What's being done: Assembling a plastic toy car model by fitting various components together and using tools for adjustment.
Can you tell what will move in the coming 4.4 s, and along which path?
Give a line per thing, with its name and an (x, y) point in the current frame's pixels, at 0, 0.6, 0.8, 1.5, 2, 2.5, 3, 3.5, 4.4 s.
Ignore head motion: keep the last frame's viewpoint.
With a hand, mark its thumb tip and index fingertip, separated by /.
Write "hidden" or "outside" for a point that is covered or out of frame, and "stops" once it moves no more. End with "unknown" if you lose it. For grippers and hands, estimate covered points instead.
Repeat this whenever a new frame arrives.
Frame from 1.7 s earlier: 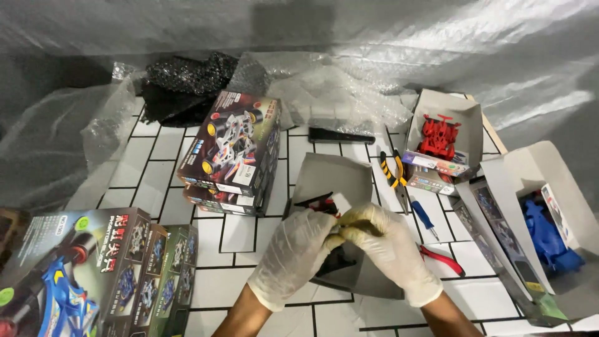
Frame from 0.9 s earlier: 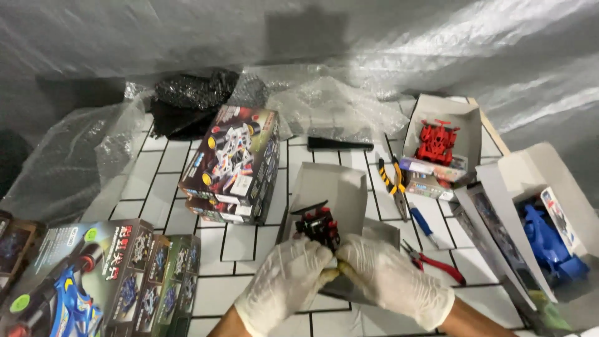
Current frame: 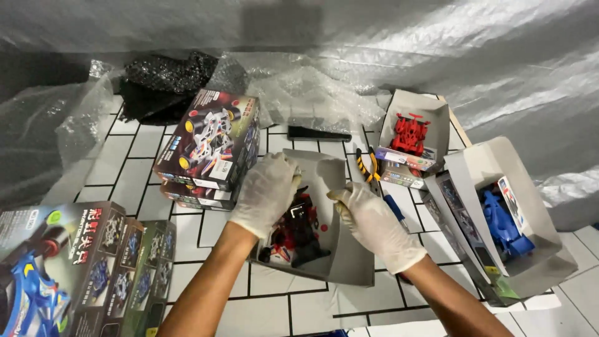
black toy car chassis: (303, 227) (303, 227) (297, 224) (296, 225) (290, 237) (295, 248) (291, 243) (291, 243) (276, 249)
black wheel with metal axle: hidden hidden hidden (285, 202) (278, 203) (287, 214) (279, 210) (282, 213) (263, 221)
black toy wheel: hidden hidden hidden (322, 203) (315, 204) (313, 207) (310, 209) (308, 211) hidden
left hand: (300, 181)/(290, 176) (290, 179)/(286, 183) (277, 210)/(271, 204) (300, 228)/(309, 219) (287, 230)/(301, 216) (300, 231)/(307, 220) (291, 228)/(291, 224) (291, 232)/(288, 220) (291, 234)/(283, 220)
right hand: (334, 206)/(334, 201) (307, 211)/(315, 199) (303, 209)/(312, 197) (321, 204)/(322, 193) (326, 211)/(336, 205) (314, 228)/(311, 217) (303, 227)/(300, 211) (318, 208)/(321, 202) (300, 234)/(294, 221)

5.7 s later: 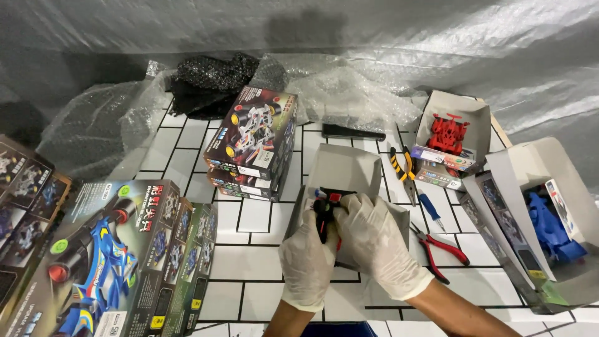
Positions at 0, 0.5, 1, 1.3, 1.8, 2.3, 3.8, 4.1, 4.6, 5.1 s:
black toy car chassis: (327, 220) (320, 217) (328, 210) (330, 206) (336, 213) (360, 206) (336, 199) (337, 203) (324, 202) (319, 202)
black wheel with metal axle: (319, 206) (310, 204) (325, 199) (328, 193) (337, 201) (360, 197) (339, 187) (339, 193) (316, 192) (308, 194)
black toy wheel: hidden hidden hidden hidden hidden hidden (353, 182) (356, 184) (347, 193) (341, 196)
left hand: (331, 224)/(313, 215) (319, 219)/(308, 216) (329, 217)/(319, 198) (329, 219)/(324, 199) (337, 222)/(334, 204) (343, 210)/(348, 193) (336, 215)/(337, 200) (335, 213)/(332, 197) (321, 211)/(314, 189) (314, 211)/(305, 201)
right hand: (340, 219)/(338, 212) (346, 216)/(345, 203) (336, 215)/(338, 209) (335, 214)/(338, 203) (344, 215)/(345, 207) (362, 212)/(376, 198) (346, 197)/(350, 191) (347, 201)/(350, 196) (335, 207)/(337, 203) (330, 210)/(333, 203)

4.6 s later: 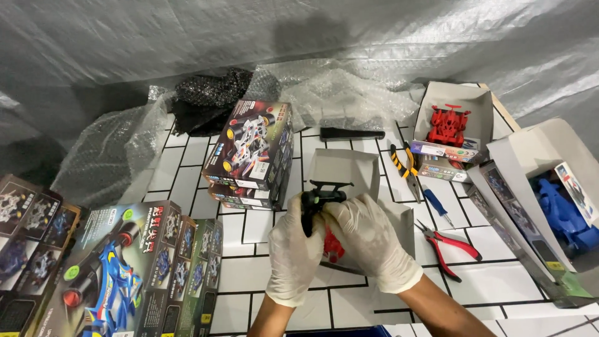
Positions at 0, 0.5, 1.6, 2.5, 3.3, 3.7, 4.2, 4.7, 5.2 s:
black toy car chassis: (317, 208) (312, 208) (315, 209) (313, 207) (333, 207) (335, 217) (336, 215) (325, 214) (330, 209)
black wheel with metal axle: (308, 198) (300, 201) (305, 202) (304, 200) (316, 189) (310, 197) (310, 198) (300, 200) (306, 197)
black toy wheel: (339, 197) (333, 200) (332, 201) hidden (354, 186) stops
left hand: (316, 216)/(306, 195) (309, 217)/(299, 208) (320, 223)/(295, 208) (310, 215)/(298, 208) (336, 202)/(334, 187) (324, 200)/(323, 198) (321, 198)/(321, 201) (305, 198)/(310, 198) (316, 194)/(317, 194)
right hand: (328, 211)/(330, 208) (323, 215)/(324, 208) (344, 217)/(341, 217) (321, 217)/(321, 205) (347, 195)/(349, 182) (340, 198)/(339, 194) (341, 194)/(341, 194) (369, 179)/(364, 178) (351, 181)/(340, 186)

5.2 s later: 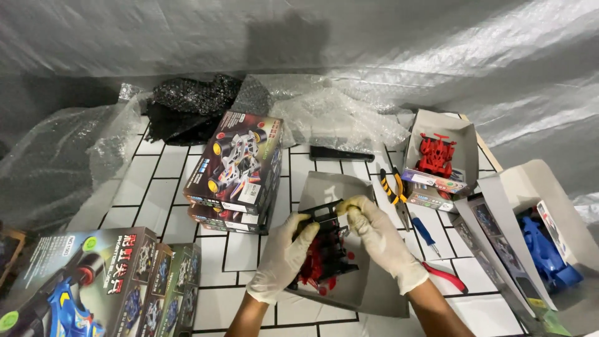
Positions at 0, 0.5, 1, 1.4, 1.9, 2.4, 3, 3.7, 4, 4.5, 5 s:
black toy car chassis: (329, 240) (345, 244) (355, 241) (354, 236) (356, 229) (344, 225) (343, 232) (345, 225) (344, 221) (330, 215) (330, 206)
black wheel with metal axle: (303, 225) (311, 229) (290, 241) (285, 238) (284, 241) (287, 241) (282, 240) hidden hidden hidden hidden
black toy wheel: (352, 218) (353, 217) (353, 212) (354, 208) (358, 201) hidden hidden hidden hidden hidden hidden
left hand: (316, 224)/(313, 221) (324, 227)/(323, 227) (299, 243)/(304, 240) (295, 238)/(297, 238) (296, 241)/(295, 237) (301, 240)/(299, 236) (286, 239)/(297, 242) (343, 260)/(333, 243) (339, 250)/(331, 243) (346, 236)/(328, 210) (332, 227)/(331, 209)
right hand: (354, 212)/(338, 215) (341, 215)/(334, 218) (349, 213)/(341, 215) (338, 211)/(348, 211) (341, 200)/(350, 203) (339, 201)/(340, 199) (368, 200)/(358, 177) (363, 219)/(351, 220) (348, 228)/(346, 216) (341, 221)/(339, 213) (344, 220)/(342, 206)

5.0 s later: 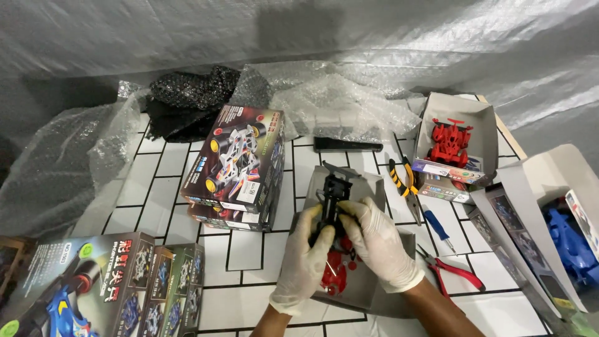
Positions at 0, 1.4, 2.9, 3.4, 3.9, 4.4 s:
left hand: (332, 226)/(331, 206) (328, 243)/(330, 212) (326, 243)/(326, 213) (319, 238)/(315, 209) (317, 238)/(312, 207) (326, 242)/(326, 210)
right hand: (346, 217)/(343, 203) (335, 243)/(334, 230) (330, 242)/(334, 229) (334, 232)/(340, 227) (344, 220)/(349, 205) (336, 230)/(334, 227)

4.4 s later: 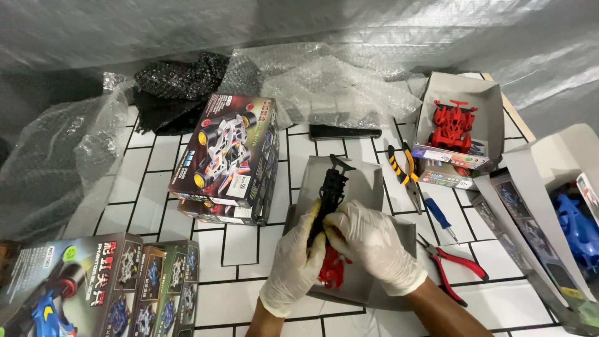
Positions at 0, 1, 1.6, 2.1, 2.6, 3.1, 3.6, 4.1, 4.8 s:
black toy car chassis: (328, 198) (325, 206) (333, 223) (337, 224) (330, 216) (329, 223) (333, 226) (332, 220) (334, 219)
left hand: (321, 235)/(319, 202) (325, 234)/(316, 211) (294, 227)/(300, 224) (319, 208)/(329, 188) (328, 234)/(325, 231) (335, 256)/(321, 239) (331, 206)/(330, 192) (328, 215)/(322, 204) (329, 221)/(326, 216)
right hand: (331, 222)/(329, 219) (356, 201)/(346, 192) (348, 208)/(345, 171) (327, 229)/(330, 209) (343, 229)/(326, 225) (391, 226)/(351, 203) (355, 172)/(357, 160) (331, 208)/(327, 195) (343, 213)/(338, 202)

